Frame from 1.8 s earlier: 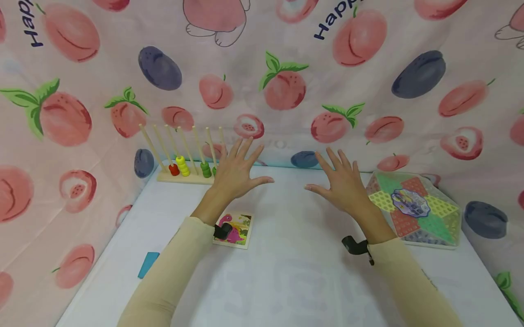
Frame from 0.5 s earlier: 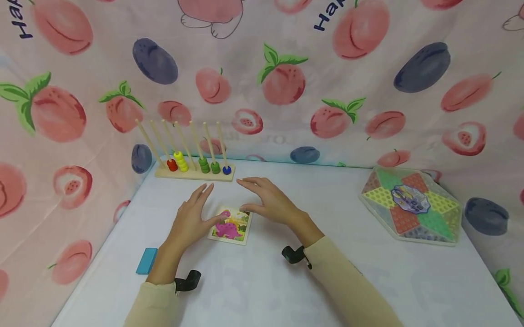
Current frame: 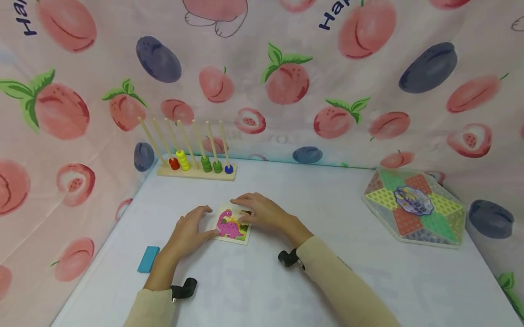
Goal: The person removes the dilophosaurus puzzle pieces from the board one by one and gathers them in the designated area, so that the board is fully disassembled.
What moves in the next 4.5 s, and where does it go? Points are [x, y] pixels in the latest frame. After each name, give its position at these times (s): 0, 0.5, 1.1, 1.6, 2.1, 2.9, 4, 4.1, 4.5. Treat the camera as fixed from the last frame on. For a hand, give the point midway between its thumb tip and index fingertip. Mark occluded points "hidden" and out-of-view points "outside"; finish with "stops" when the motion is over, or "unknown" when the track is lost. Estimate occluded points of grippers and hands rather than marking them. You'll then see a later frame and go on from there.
wooden dinosaur puzzle board: [232, 225] [232, 225] [247, 229] [249, 230] stops
puzzle piece with pink dinosaur head: [226, 213] [226, 214] [241, 217] [243, 218] [243, 218] [244, 217] [246, 212] [246, 212] [249, 204]
left hand: [217, 221] [224, 228] [240, 230] stops
right hand: [235, 212] [237, 219] [246, 219] [247, 216] [247, 215] [248, 214] [247, 212] [247, 212] [252, 203]

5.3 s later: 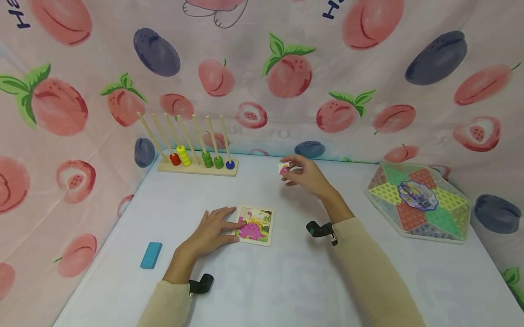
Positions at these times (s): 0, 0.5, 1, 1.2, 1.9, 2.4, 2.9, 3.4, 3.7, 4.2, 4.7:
puzzle piece with pink dinosaur head: [284, 170] [290, 175] [291, 184] [290, 190] [291, 193] [292, 193] [292, 193] [292, 193] [293, 193] hidden hidden
right hand: [282, 168] [291, 175] [293, 183] [292, 188] [293, 192] [292, 193] [292, 193] [293, 194] [292, 193] [288, 185] [267, 200]

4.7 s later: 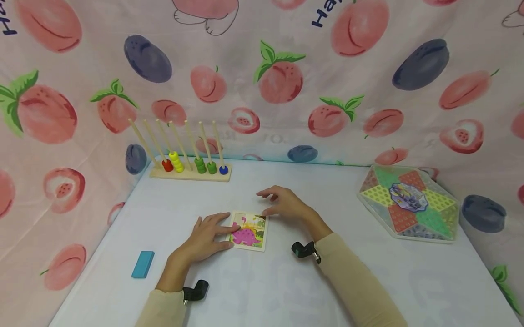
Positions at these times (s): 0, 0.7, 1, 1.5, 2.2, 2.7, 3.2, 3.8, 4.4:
right hand: [261, 204] [247, 218] [247, 221] [246, 221] [247, 220] stops

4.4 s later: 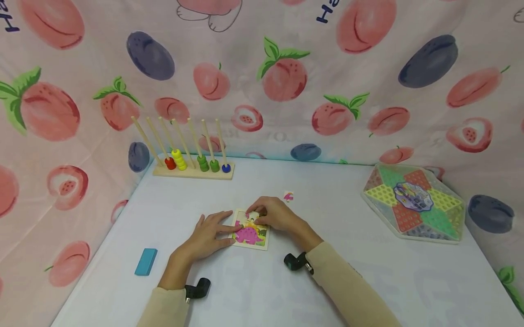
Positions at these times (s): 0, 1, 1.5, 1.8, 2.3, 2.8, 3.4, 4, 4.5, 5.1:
cream puzzle piece with pink tab: [253, 216] [295, 175] [313, 183] [308, 189] [307, 195] stops
right hand: [252, 217] [294, 175] [312, 181] [309, 189] [308, 194] [307, 195] [307, 195] [307, 196] [307, 195] [296, 189]

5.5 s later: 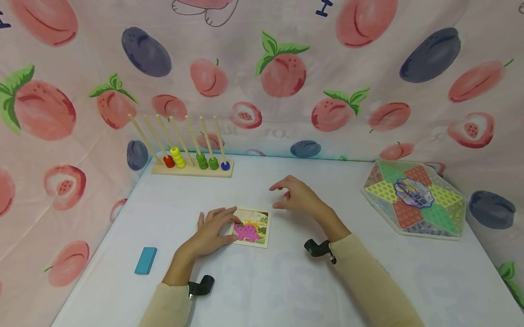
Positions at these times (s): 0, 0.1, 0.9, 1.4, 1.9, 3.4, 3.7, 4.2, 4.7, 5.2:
cream puzzle piece with green-brown foliage: [263, 216] [263, 216] [264, 217] [264, 216] [264, 216] [265, 209] [275, 195] [299, 186] [332, 181] [330, 190]
right hand: [273, 199] [269, 205] [261, 222] [262, 222] [261, 222] [262, 213] [271, 198] [297, 186] [330, 180] [330, 189]

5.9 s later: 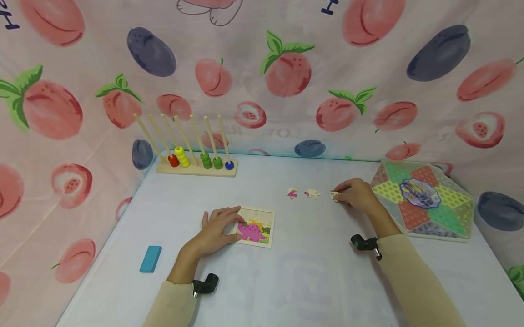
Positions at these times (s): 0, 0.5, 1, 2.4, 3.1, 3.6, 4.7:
right hand: [336, 194] [335, 195] [335, 195] [336, 196] [307, 193] [268, 212] [249, 223]

